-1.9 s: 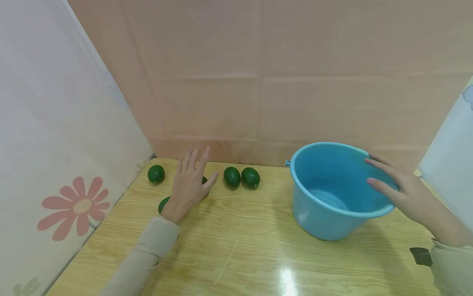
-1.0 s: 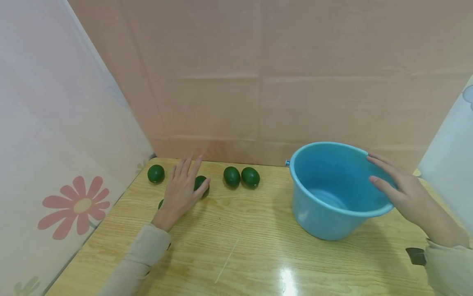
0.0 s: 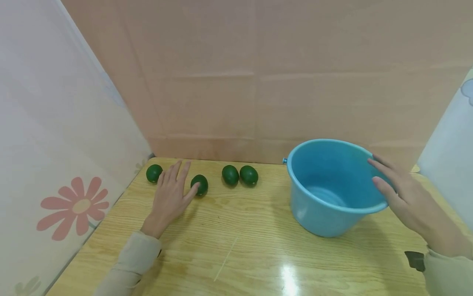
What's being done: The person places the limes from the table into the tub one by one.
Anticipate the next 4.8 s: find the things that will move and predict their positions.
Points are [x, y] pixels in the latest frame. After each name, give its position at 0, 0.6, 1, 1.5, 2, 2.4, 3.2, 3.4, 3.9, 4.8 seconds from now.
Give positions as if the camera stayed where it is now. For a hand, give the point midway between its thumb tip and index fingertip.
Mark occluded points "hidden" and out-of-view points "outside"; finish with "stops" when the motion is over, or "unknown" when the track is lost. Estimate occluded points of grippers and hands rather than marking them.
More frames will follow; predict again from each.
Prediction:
left hand: [195, 174] [190, 176] [185, 178] [180, 180] [174, 182] [172, 185] [178, 195] [178, 197] [177, 203] [179, 202]
right hand: [380, 170] [381, 175] [382, 179] [384, 179] stops

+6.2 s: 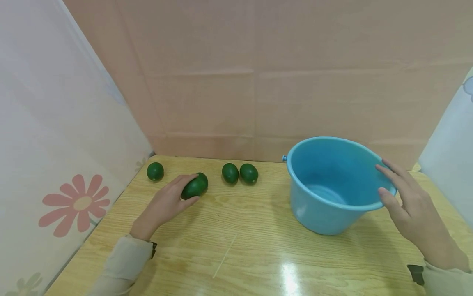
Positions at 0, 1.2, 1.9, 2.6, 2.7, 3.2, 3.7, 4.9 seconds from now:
dark green lime: [193, 188] [206, 181] [215, 177] [231, 173] [233, 172] [245, 170] [255, 166] [284, 162]
left hand: [200, 189] [213, 182] [224, 177] [240, 173] [242, 172] [254, 170] [264, 166] [293, 163]

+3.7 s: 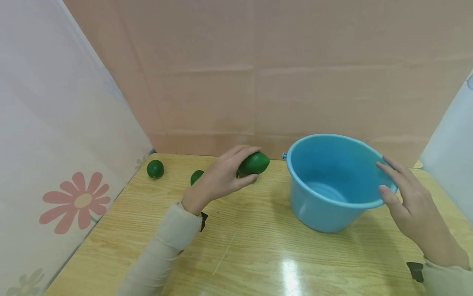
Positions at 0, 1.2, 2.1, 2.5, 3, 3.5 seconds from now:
dark green lime: [254, 164] [283, 160] [296, 158] [302, 156] [312, 155] [317, 156]
left hand: [263, 164] [293, 161] [305, 159] [312, 155] [323, 155] [328, 158]

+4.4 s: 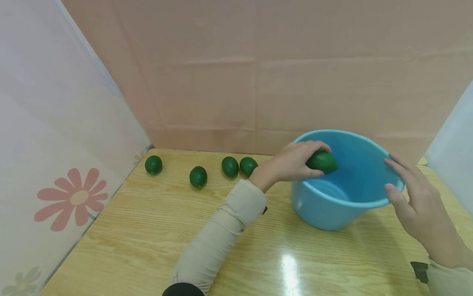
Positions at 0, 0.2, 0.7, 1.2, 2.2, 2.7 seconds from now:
dark green lime: [322, 162] [322, 163] [321, 166] [332, 196] stops
left hand: [333, 164] [333, 166] [331, 166] [332, 165] [316, 148] [299, 143]

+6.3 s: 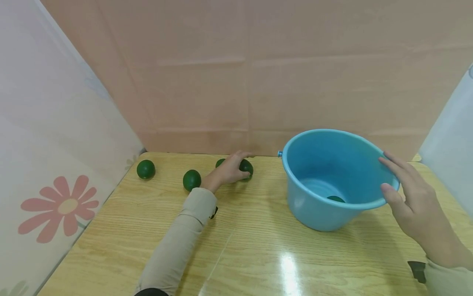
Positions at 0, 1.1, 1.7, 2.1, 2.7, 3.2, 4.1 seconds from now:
dark green lime: [245, 169] [245, 170] [249, 173] [251, 175] [252, 175] [253, 170] [253, 159]
left hand: [257, 165] [253, 171] [257, 173] [261, 177] [263, 178] [263, 171] [266, 159]

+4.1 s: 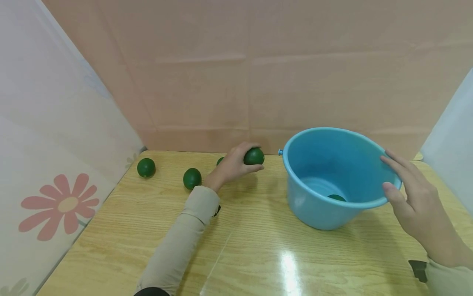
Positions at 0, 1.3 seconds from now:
dark green lime: [253, 157] [261, 148]
left hand: [267, 157] [277, 148]

